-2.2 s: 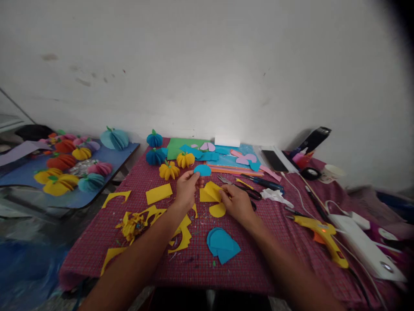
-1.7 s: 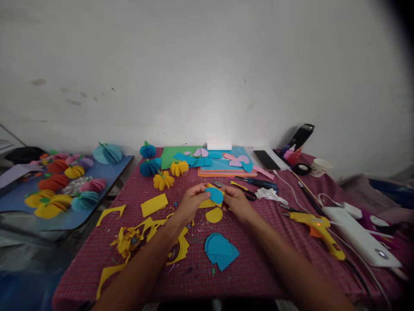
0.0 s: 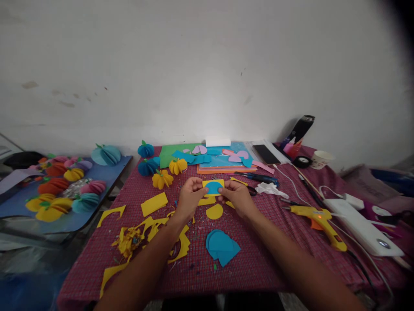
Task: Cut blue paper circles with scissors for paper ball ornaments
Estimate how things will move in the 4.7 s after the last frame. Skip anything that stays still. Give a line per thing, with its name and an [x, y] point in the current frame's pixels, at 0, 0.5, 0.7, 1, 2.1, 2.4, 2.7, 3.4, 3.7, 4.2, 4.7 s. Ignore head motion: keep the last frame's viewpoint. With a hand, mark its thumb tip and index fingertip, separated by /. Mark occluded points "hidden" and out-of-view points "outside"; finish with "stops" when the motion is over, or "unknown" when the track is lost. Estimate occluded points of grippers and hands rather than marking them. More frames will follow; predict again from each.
blue paper semicircle template: [214, 187] [214, 190] [214, 190] [214, 189] [214, 190] [214, 191] [211, 189] [207, 184] [202, 181] [199, 181] [198, 180]
yellow paper piece: [213, 187] [214, 187] [214, 187] [214, 188] [214, 187] [214, 187] [211, 186] [206, 182] [200, 178] stops
black-handled scissors: [246, 188] [246, 188] [246, 188] [246, 188] [246, 188] [246, 188] [246, 188] [232, 188] [234, 189] [234, 185] [240, 170]
left hand: [209, 188]/[203, 184] [210, 191]/[205, 184] [210, 190]/[204, 184] [210, 190]/[204, 184] [210, 190]/[205, 185] [213, 193]/[212, 189] [213, 192]/[213, 192] [208, 188]/[207, 188] [203, 184]/[202, 185] [201, 182]/[200, 185] [200, 182]/[199, 183]
right hand: [219, 189]/[220, 190] [219, 189]/[221, 191] [218, 190]/[221, 191] [218, 191]/[221, 191] [218, 192]/[220, 190] [217, 192]/[221, 191] [217, 191]/[218, 190] [232, 184]/[229, 184] [242, 192]/[238, 187] [239, 192]/[236, 183] [245, 175]/[241, 172]

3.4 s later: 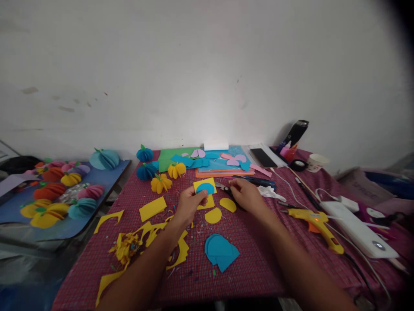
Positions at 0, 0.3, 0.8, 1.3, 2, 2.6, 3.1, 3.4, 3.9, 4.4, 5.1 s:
blue paper semicircle template: [205, 188] [200, 185] [198, 185] [197, 184] [194, 181] [185, 176] [186, 177] stops
yellow paper piece: [204, 186] [199, 182] [197, 181] [196, 181] [192, 179] [183, 174] stops
black-handled scissors: [230, 192] [232, 193] [233, 188] [238, 174] [220, 182] [209, 192] [202, 198] stops
left hand: [207, 192]/[206, 192] [201, 188]/[201, 189] [199, 186]/[199, 189] [198, 186]/[198, 187] [196, 184]/[195, 184] [188, 179]/[186, 177] stops
right hand: [230, 188]/[228, 188] [240, 196]/[236, 190] [238, 196]/[234, 186] [242, 179]/[239, 176] [227, 189]/[222, 183] [211, 207]/[208, 196] [202, 205]/[201, 201] stops

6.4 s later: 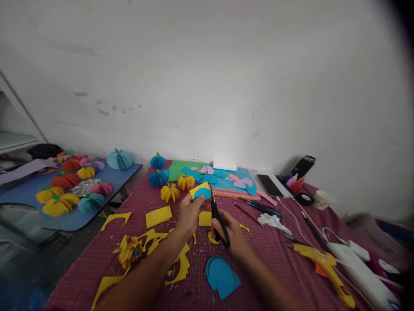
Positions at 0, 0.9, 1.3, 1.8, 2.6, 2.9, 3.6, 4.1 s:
black-handled scissors: [216, 214] [217, 215] [219, 214] [221, 214] [222, 215] stops
right hand: [213, 219]/[211, 216] [213, 220]/[212, 217] [216, 220]/[214, 216] [218, 220]/[216, 218] [219, 221]/[217, 218] [220, 221]/[217, 215] [223, 223]/[218, 215] [223, 223]/[219, 219]

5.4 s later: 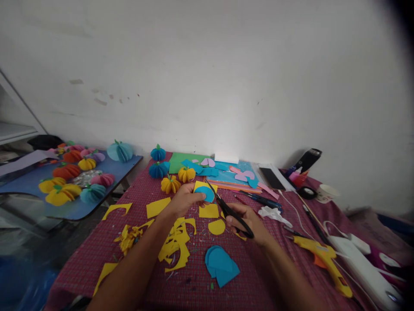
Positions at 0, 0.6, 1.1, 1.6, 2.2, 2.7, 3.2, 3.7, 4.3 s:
blue paper semicircle template: [206, 194] [206, 198] [207, 199] [207, 203] [207, 204] [208, 206] [208, 207] [207, 208] [207, 211]
yellow paper piece: [204, 191] [205, 194] [205, 195] [206, 198] [206, 200] [206, 202] [206, 203] [206, 204] [206, 206]
black-handled scissors: [227, 210] [229, 211] [230, 213] [230, 215] [230, 216] [231, 217] stops
left hand: [206, 196]/[208, 192] [208, 200]/[209, 197] [208, 201]/[209, 199] [208, 205]/[210, 203] [209, 206]/[210, 205] [208, 209]/[211, 207] [208, 210]/[210, 208] [208, 211]/[210, 209] [207, 214]/[210, 213]
right hand: [227, 218]/[221, 212] [229, 220]/[222, 213] [230, 222]/[223, 214] [231, 224]/[222, 216] [231, 225]/[224, 218] [230, 227]/[222, 218] stops

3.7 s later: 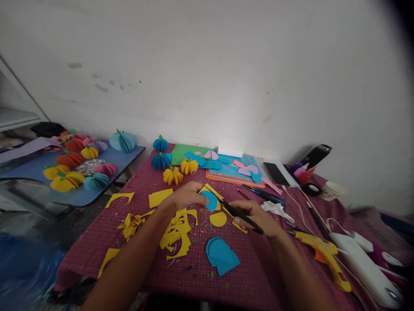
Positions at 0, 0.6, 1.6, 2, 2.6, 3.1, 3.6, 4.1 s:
blue paper semicircle template: [210, 200] [210, 203] [208, 207] [208, 207] [207, 209] [206, 204] [212, 201] [219, 205]
yellow paper piece: [208, 196] [208, 199] [206, 203] [206, 203] [206, 204] [205, 200] [211, 195] [223, 202]
black-handled scissors: [234, 212] [233, 213] [233, 216] [232, 215] [233, 217] [239, 215] [237, 201] [239, 197]
left hand: [210, 203]/[213, 201] [210, 206]/[213, 205] [208, 211]/[211, 208] [208, 210]/[211, 207] [208, 212]/[211, 209] [206, 206]/[207, 205] [212, 203]/[214, 202] [218, 206]/[216, 207]
right hand: [233, 222]/[224, 211] [233, 221]/[225, 213] [233, 225]/[223, 214] [231, 225]/[224, 217] [231, 226]/[222, 214] [242, 227]/[231, 210] [240, 205]/[237, 199] [222, 208]/[222, 207]

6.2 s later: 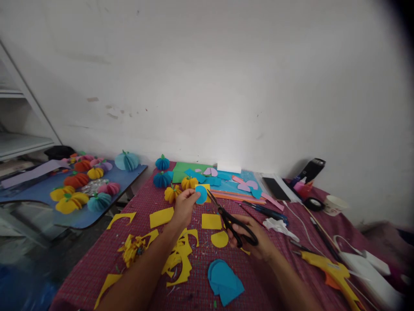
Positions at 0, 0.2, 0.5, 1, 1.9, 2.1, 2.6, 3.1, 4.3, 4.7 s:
blue paper semicircle template: [201, 194] [203, 197] [208, 202] [210, 205] [210, 205] [211, 206] [211, 207] [211, 207] [211, 210] [211, 211]
yellow paper piece: [203, 190] [206, 192] [210, 197] [211, 199] [211, 200] [212, 201] [212, 202] [211, 202] hidden hidden
left hand: [200, 193]/[199, 196] [203, 195]/[200, 198] [208, 200]/[206, 203] [209, 202]/[208, 206] [210, 202]/[207, 206] [211, 203]/[207, 207] [212, 204]/[207, 207] [212, 204]/[207, 208] [212, 208]/[206, 210] [212, 209]/[205, 211]

